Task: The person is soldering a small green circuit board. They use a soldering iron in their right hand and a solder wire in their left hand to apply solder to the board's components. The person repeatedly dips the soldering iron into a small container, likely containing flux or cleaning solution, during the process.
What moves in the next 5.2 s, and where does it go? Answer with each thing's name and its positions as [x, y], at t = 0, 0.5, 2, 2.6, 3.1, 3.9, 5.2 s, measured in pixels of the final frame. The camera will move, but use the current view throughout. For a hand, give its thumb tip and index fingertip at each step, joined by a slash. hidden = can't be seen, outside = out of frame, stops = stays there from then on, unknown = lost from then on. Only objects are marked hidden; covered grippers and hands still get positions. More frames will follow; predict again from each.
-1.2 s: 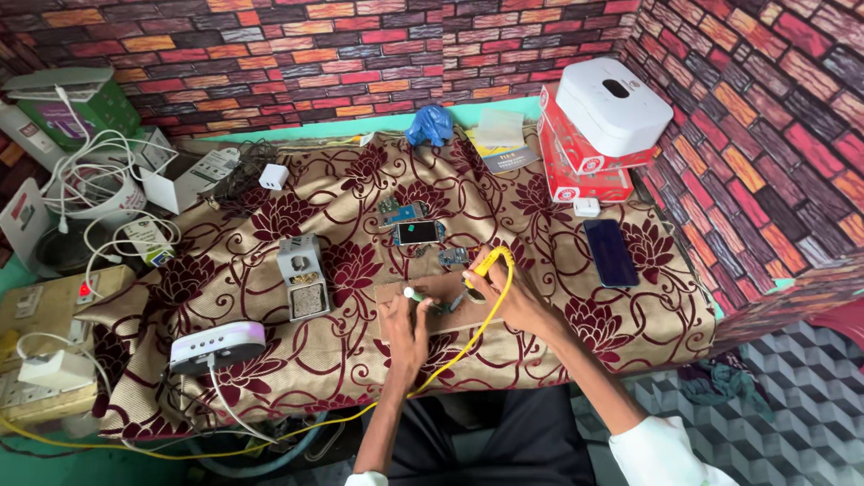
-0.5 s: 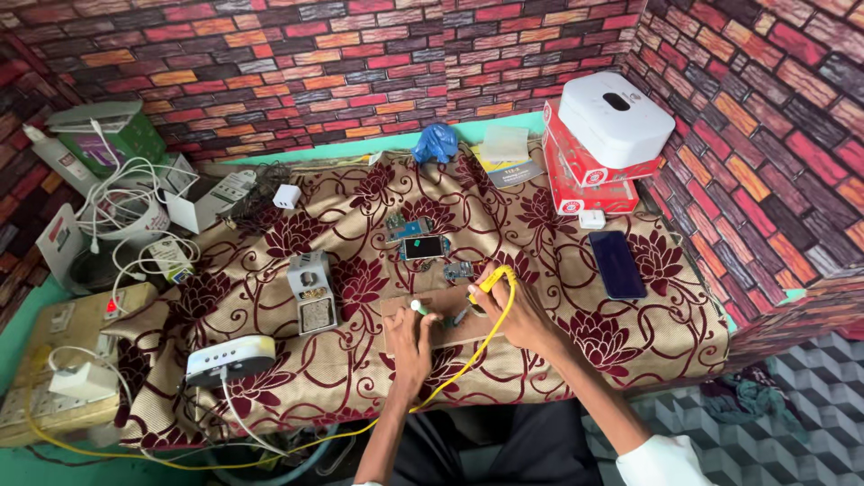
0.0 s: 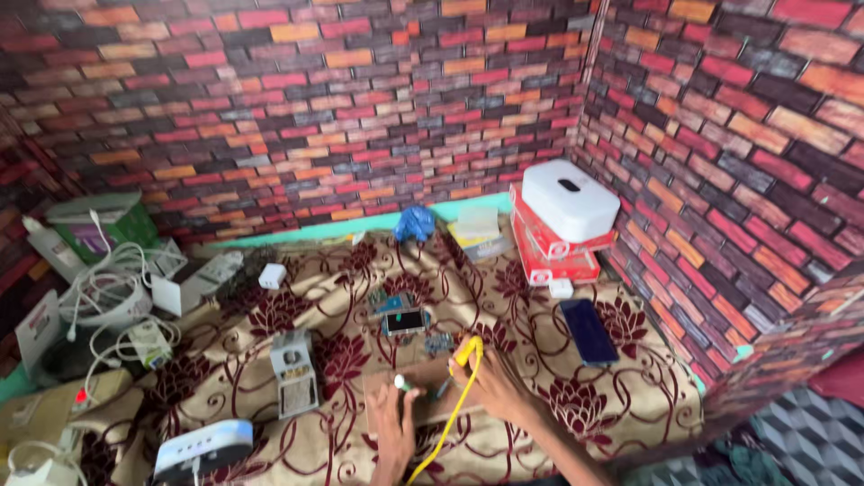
yellow soldering iron: [462, 356] [453, 360] [460, 379] [486, 398] [526, 386] [508, 389] [505, 405]
right hand: [457, 377]/[453, 360] [450, 378]/[456, 369] [451, 382]/[456, 377] [487, 404]/[488, 395] [534, 389]/[531, 385] [510, 391]/[510, 386] [525, 399]/[516, 407]

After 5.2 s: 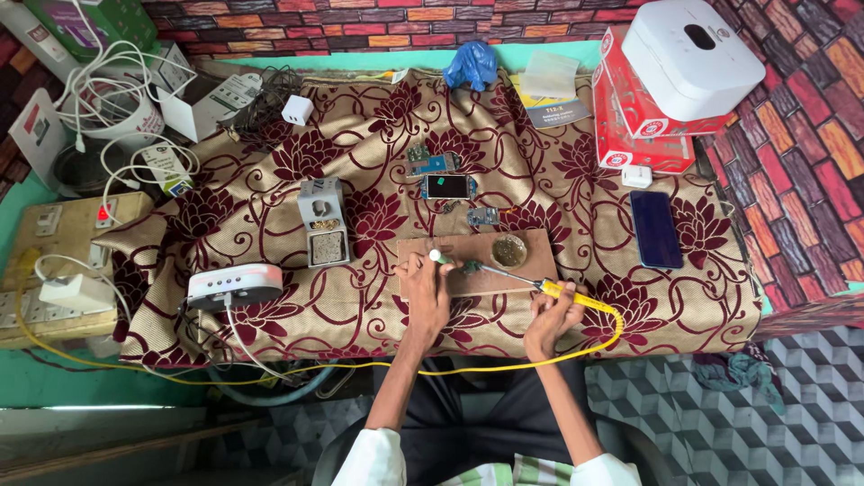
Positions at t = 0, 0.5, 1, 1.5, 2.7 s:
yellow soldering iron: [547, 286] [542, 288] [539, 277] [513, 243] [528, 304]
right hand: [572, 285]/[558, 290] [566, 287]/[556, 291] [556, 268]/[550, 278] [502, 237]/[515, 236] [538, 304]/[541, 304]

